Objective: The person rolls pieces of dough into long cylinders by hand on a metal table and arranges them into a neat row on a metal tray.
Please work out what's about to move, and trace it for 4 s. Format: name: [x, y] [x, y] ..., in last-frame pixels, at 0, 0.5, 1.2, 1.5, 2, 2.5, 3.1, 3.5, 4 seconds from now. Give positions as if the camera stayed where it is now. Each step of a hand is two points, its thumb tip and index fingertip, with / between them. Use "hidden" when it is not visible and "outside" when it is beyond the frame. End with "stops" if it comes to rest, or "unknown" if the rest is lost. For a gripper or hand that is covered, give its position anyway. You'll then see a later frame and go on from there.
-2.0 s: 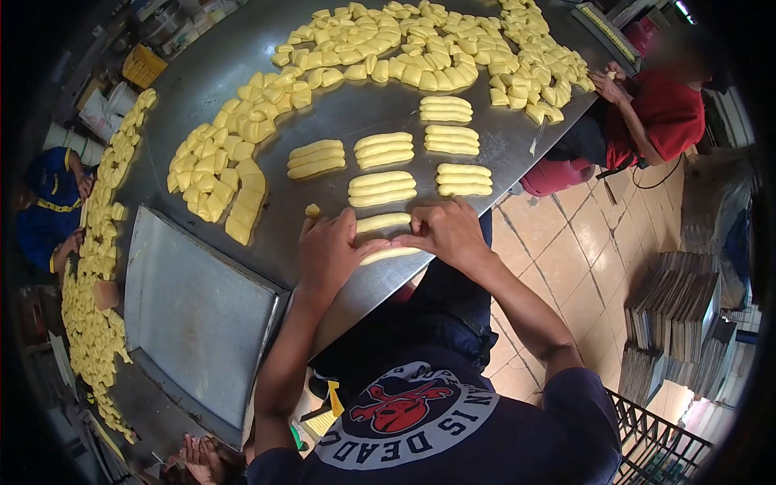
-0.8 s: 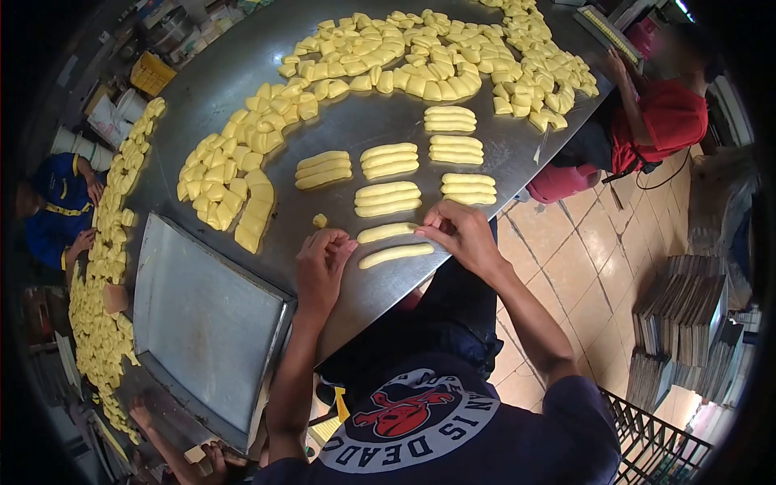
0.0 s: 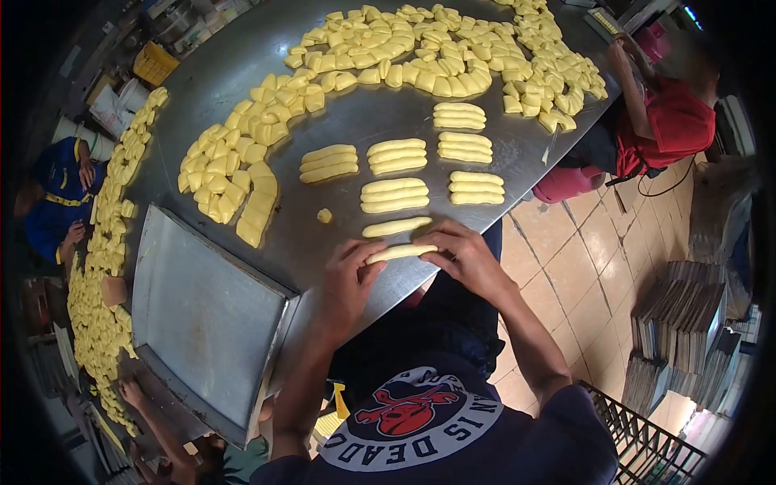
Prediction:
yellow dough roll: [401, 252] [398, 235] [395, 229] stops
yellow dough piece: [249, 234] [249, 234] [249, 234] [249, 234] [249, 234] [244, 232] [289, 252] [338, 272] [395, 260]
left hand: [382, 264]/[382, 245] [372, 244]/[371, 219] [367, 244]/[362, 219] [365, 243]/[357, 220] [422, 260]/[411, 223] [362, 306]/[374, 295] [291, 300]/[290, 294] [326, 277]/[321, 254] [395, 264]/[396, 246]
right hand: [424, 259]/[419, 241] [422, 242]/[417, 216] [433, 231]/[422, 210] [438, 226]/[426, 210] [413, 201]/[405, 184] [245, 236]/[238, 215] [262, 262]/[257, 256] [348, 290]/[329, 253] [400, 280]/[398, 247]

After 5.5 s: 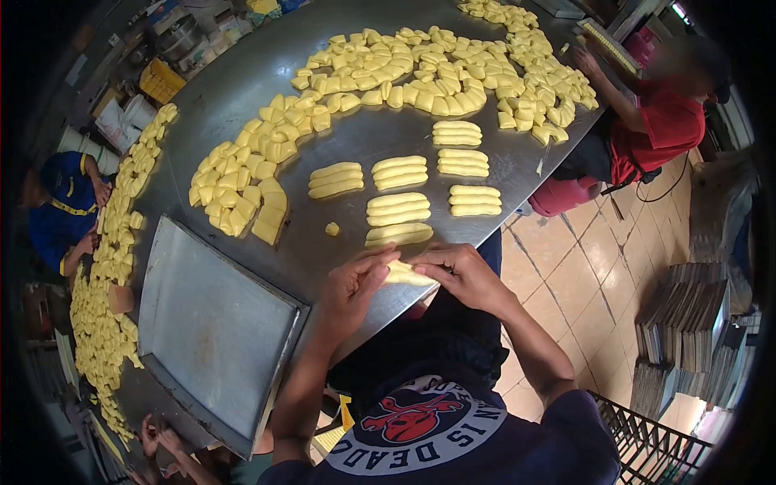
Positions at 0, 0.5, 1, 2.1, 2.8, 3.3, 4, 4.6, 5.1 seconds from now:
left hand: [392, 267]/[395, 260] [392, 277]/[386, 270] [394, 276]/[371, 262] [396, 271]/[372, 258] [401, 274]/[373, 263] [406, 275]/[373, 254] [400, 271]/[367, 256] [386, 263]/[353, 261] [386, 277]/[381, 261]
right hand: [416, 275]/[406, 261] [415, 270]/[416, 260] [426, 272]/[444, 260] [423, 261]/[449, 257] [417, 267]/[442, 257] [413, 271]/[437, 259] [408, 267]/[437, 258] [418, 264]/[448, 254] [425, 276]/[423, 262]

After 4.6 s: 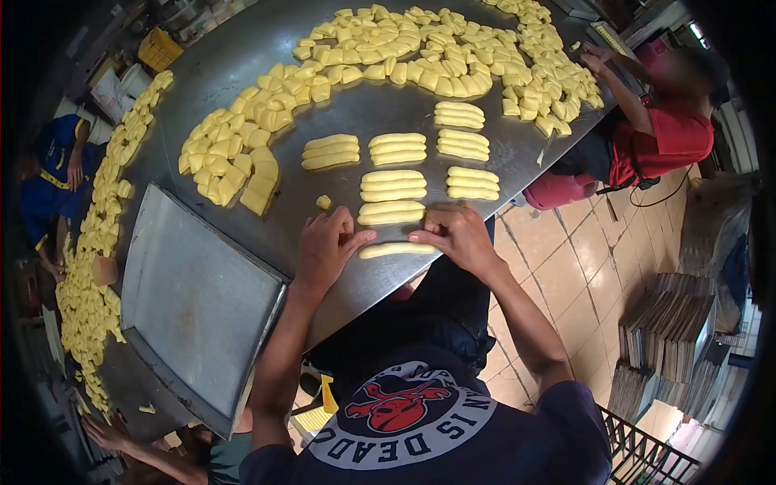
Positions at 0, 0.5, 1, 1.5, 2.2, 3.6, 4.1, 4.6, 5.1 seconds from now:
yellow dough roll: [392, 207] [392, 207] [392, 207] [391, 207] [347, 248] [255, 284] [269, 298] [278, 306] [278, 299]
yellow dough roll: [392, 218] [392, 218] [392, 218] [392, 217] [350, 258] [261, 295] [274, 305] [282, 313] [281, 308]
yellow dough piece: [398, 249] [397, 248] [394, 228] [396, 227] [374, 261] [283, 298] [286, 307] [293, 316] [290, 315]
left hand: [377, 241]/[343, 236] [376, 254]/[372, 238] [369, 236]/[362, 209] [369, 213]/[362, 204] [316, 279]/[296, 258] [233, 324]/[222, 295] [259, 325]/[248, 311] [264, 338]/[251, 321] [254, 324]/[257, 330]
right hand: [410, 244]/[442, 236] [417, 257]/[416, 242] [419, 233]/[421, 204] [415, 212]/[423, 205] [372, 252]/[348, 221] [255, 290]/[232, 282] [276, 290]/[257, 285] [279, 296]/[272, 296] [268, 298]/[270, 287]

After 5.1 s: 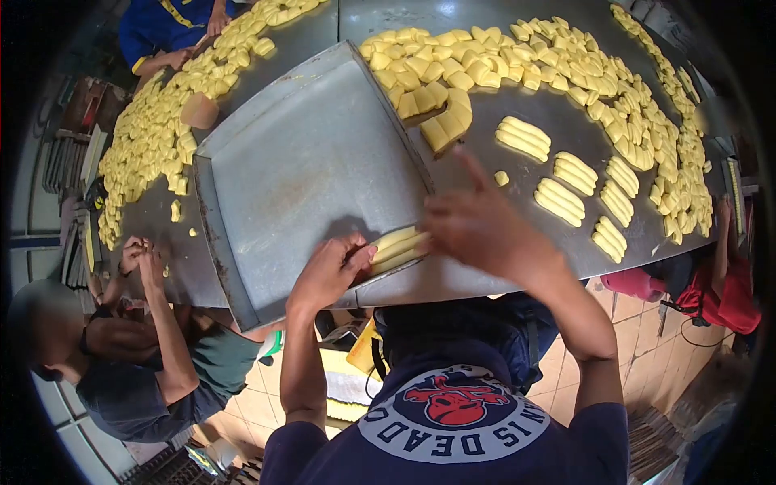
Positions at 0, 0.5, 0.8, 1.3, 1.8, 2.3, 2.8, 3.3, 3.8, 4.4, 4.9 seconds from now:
set of three dough rolls: [560, 201] [560, 201] [560, 201] [559, 200] [437, 182] [376, 214] [379, 228] [387, 223] stops
set of three dough rolls: [610, 239] [610, 239] [610, 239] [610, 239] [610, 239] [610, 239] [610, 239] [610, 239] [610, 239] [608, 239] [611, 219]
left hand: [373, 251]/[366, 257] [418, 229]/[412, 224] [427, 243]/[418, 217] [421, 258]/[412, 229] [371, 199]/[360, 166] [364, 229]/[363, 206] [361, 245]/[356, 218] [356, 239]/[354, 213] [390, 239]/[426, 221] [395, 236]/[426, 221] [341, 196]/[348, 176]
right hand: [428, 237]/[435, 227] [507, 216]/[509, 207] [591, 220]/[595, 215] [577, 202]/[586, 204] [470, 167]/[458, 140] [411, 213]/[394, 191] [406, 216]/[397, 203] [456, 196]/[445, 170] [586, 233]/[587, 222] [626, 245]/[624, 244] [620, 216]/[629, 215]

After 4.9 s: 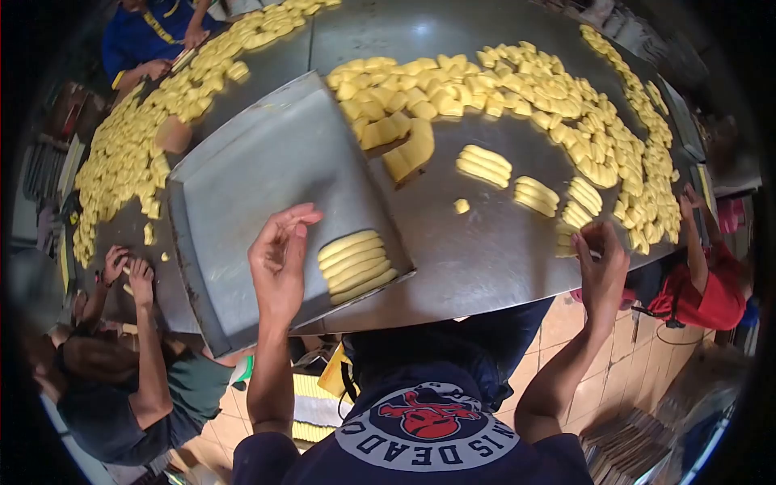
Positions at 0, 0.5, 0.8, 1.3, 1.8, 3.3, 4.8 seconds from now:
set of three dough rolls: [570, 240] [334, 215] [330, 223] [337, 229] [346, 227] stops
set of three dough rolls: [578, 215] [578, 215] [578, 215] [578, 215] [578, 215] [576, 196] [337, 204]
left hand: [305, 229]/[312, 209] [302, 225]/[301, 202] [316, 234]/[312, 213] [321, 246]/[315, 222] [328, 255]/[325, 251] [314, 244]/[306, 208] [308, 219]/[300, 185]
right hand: [580, 236]/[589, 234] [352, 207]/[343, 188] [358, 220]/[344, 202] [371, 230]/[365, 224] [340, 247]/[338, 240] [587, 186]/[593, 186] [384, 185]/[371, 162]

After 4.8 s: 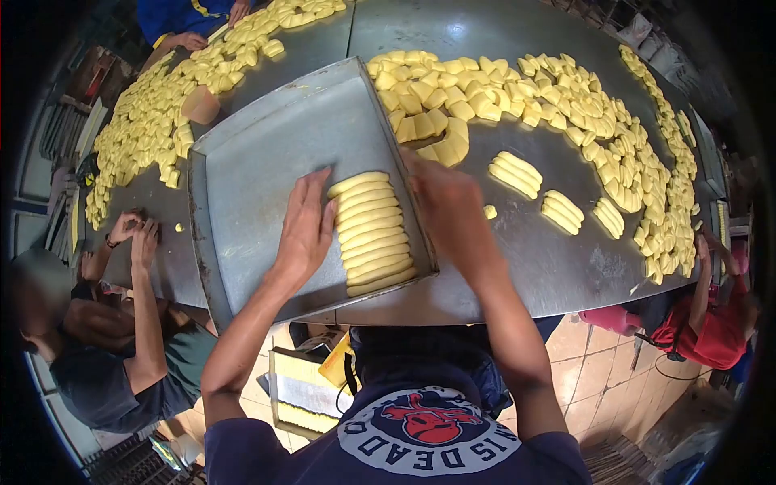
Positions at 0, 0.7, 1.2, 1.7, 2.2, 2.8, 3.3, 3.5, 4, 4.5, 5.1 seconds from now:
set of three dough rolls: [609, 218] [609, 218] [608, 214] [480, 134] [343, 157] [346, 169] [356, 165] stops
set of three dough rolls: [563, 212] [563, 212] [563, 212] [563, 212] [563, 212] [563, 212] [563, 212] [563, 212] [561, 210] [469, 132] [337, 138]
left hand: [333, 206]/[330, 171] [384, 221]/[378, 171] [356, 216]/[356, 171] [328, 156]/[330, 133] [332, 169]/[329, 147] [335, 184]/[330, 153] [386, 199]/[370, 150] [394, 197]/[378, 149] [333, 156]/[323, 131] [311, 132]/[312, 108] [325, 152]/[320, 132]
right hand: [418, 182]/[408, 157] [629, 235]/[633, 229] [622, 216]/[626, 220] [506, 128]/[506, 107] [365, 152]/[360, 132] [368, 181]/[368, 159] [457, 198]/[455, 162] [562, 204]/[578, 187] [579, 209]/[585, 211] [488, 124]/[497, 108] [357, 126]/[347, 112]

